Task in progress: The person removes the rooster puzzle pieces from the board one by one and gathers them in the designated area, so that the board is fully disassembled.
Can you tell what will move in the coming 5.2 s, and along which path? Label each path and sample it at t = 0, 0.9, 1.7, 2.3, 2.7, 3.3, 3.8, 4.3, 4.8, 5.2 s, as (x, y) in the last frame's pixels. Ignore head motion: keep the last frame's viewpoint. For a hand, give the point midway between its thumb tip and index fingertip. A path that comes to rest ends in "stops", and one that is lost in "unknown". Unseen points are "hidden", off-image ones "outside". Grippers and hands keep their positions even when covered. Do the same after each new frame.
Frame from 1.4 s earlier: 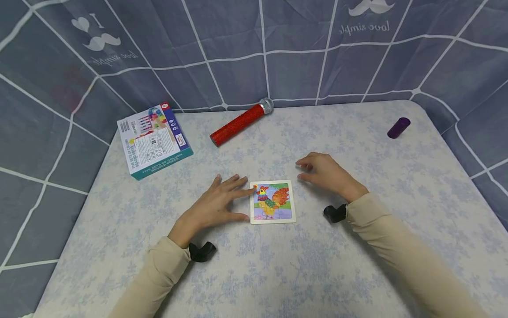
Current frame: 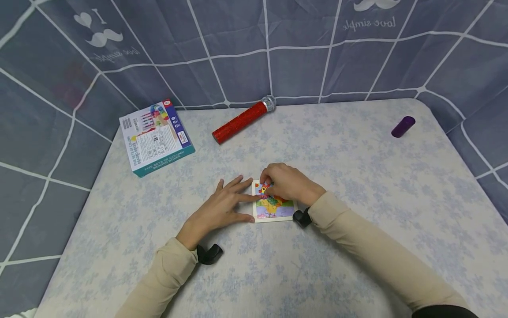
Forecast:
puzzle piece with sun and rooster head: (261, 188) (261, 188) (261, 187) (262, 187) (263, 187) (281, 179) (308, 180) (312, 179) stops
right hand: (261, 189) (262, 190) (262, 188) (261, 187) (260, 184) (278, 174) (306, 173) (311, 172) stops

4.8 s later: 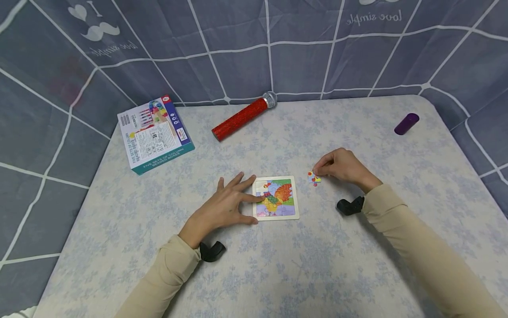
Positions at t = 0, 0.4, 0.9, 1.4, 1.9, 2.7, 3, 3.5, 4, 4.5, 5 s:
blue sky puzzle piece: (274, 185) (274, 185) (274, 185) (274, 185) (270, 187) (272, 187) (272, 187) (272, 186) (271, 187) (281, 183) (312, 181)
right hand: (313, 172) (313, 171) (299, 172) (269, 185) (267, 188) (267, 182) (267, 180) (267, 182) (267, 180) (278, 177) (309, 173)

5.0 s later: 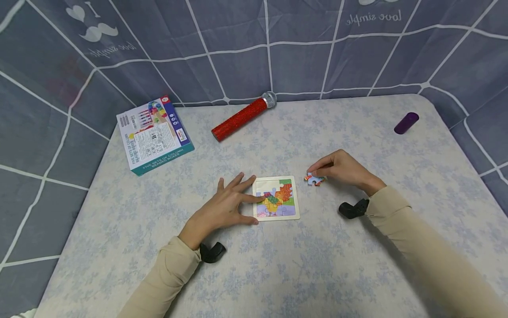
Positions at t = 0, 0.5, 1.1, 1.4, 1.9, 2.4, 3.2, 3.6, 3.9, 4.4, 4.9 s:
blue sky puzzle piece: (313, 180) (331, 178) stops
right hand: (309, 173) (327, 172) (326, 171) (326, 172) (321, 171) (285, 180) (277, 184) (274, 184) (278, 183) (279, 182) (290, 178)

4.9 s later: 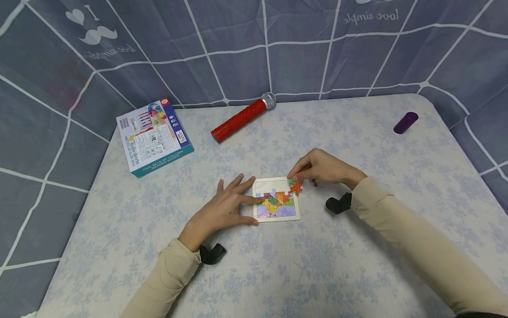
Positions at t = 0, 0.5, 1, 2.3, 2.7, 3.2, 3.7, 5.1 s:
green corner puzzle piece with red tail feathers: (295, 185) (330, 180) (349, 178) stops
right hand: (290, 179) (324, 173) (343, 171) (343, 170) (313, 169) (264, 197) (263, 200) (267, 194)

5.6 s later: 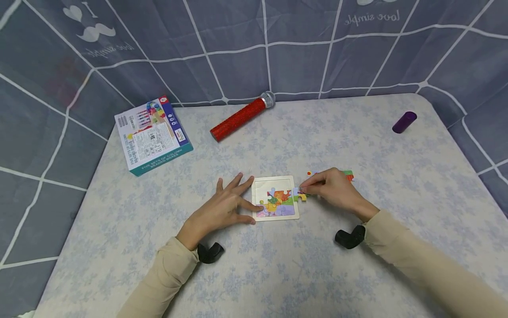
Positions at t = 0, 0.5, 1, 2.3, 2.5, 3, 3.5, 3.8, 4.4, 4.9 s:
blue, green and yellow puzzle piece: (299, 194) (315, 194) (316, 192) hidden hidden hidden hidden hidden hidden (316, 194)
puzzle piece with colorful rooster body: (273, 198) (273, 198) (273, 198) (273, 198) (273, 198) (273, 198) (273, 197) (274, 198) (292, 195) (323, 193)
right hand: (300, 190) (315, 190) (316, 190) (297, 188) (284, 193) (276, 197) (276, 197) (275, 195) (294, 189) (325, 186)

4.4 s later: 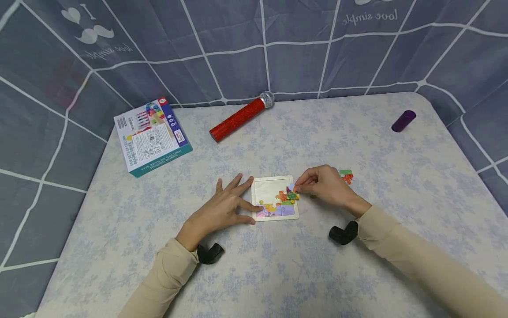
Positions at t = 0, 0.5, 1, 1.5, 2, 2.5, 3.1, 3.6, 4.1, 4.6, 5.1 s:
puzzle piece with colorful rooster body: (291, 195) (322, 193) (333, 193) stops
orange and green puzzle piece: (282, 197) (282, 197) (282, 197) (282, 197) (282, 197) (282, 197) (282, 197) (285, 198) (288, 196) (325, 188) (350, 191)
right hand: (293, 189) (324, 186) (334, 188) (334, 188) (333, 188) (310, 187) (288, 198) (290, 197) (293, 193) (329, 185) (353, 187)

